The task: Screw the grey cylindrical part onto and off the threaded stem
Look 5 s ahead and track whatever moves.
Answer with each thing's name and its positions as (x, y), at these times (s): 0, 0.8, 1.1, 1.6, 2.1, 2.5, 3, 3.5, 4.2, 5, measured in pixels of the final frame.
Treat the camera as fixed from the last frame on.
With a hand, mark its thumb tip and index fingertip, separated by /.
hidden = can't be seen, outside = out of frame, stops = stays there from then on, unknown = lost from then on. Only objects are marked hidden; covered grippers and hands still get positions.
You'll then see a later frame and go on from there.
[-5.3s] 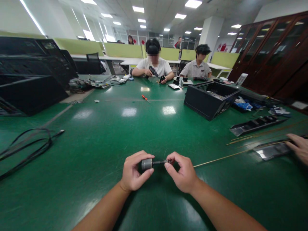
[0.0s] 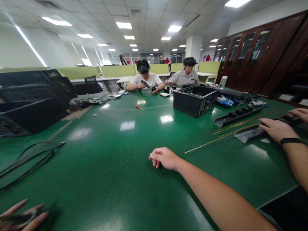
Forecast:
right hand: (150, 156)/(151, 161) (155, 164)/(152, 155) (153, 167)/(150, 160) (153, 166)/(150, 162) (154, 166)/(153, 164) (153, 167)/(154, 164) (153, 166)/(153, 164) stops

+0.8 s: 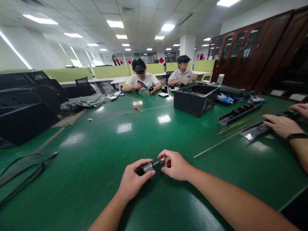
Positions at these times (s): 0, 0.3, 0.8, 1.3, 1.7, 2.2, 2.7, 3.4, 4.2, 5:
right hand: (164, 170)/(159, 161) (161, 174)/(157, 166) (161, 172)/(158, 168) (162, 172)/(161, 170) (162, 174)/(162, 170) (161, 173)/(162, 170) (160, 172)/(161, 170) (160, 171)/(162, 170) stops

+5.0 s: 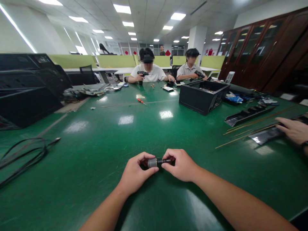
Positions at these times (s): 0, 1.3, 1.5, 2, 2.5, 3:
right hand: (164, 166)/(164, 163) (165, 164)/(165, 162) (165, 164)/(165, 162) (166, 163)/(166, 161) (167, 162)/(168, 161) (169, 160)/(170, 159)

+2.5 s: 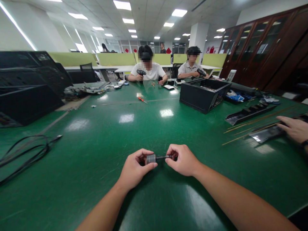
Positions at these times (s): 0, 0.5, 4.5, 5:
right hand: (167, 160)/(168, 159) (169, 158)/(170, 157) (163, 191)/(153, 183) (163, 170)/(157, 152)

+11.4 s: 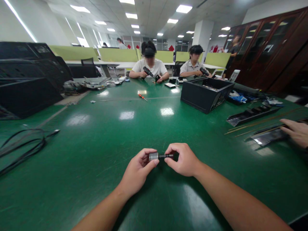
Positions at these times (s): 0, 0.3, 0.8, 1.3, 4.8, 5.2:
right hand: (167, 160)/(167, 159) (167, 159)/(168, 159) (167, 158)/(168, 159) (167, 156)/(169, 159) (155, 189)/(153, 187) (157, 189)/(154, 186)

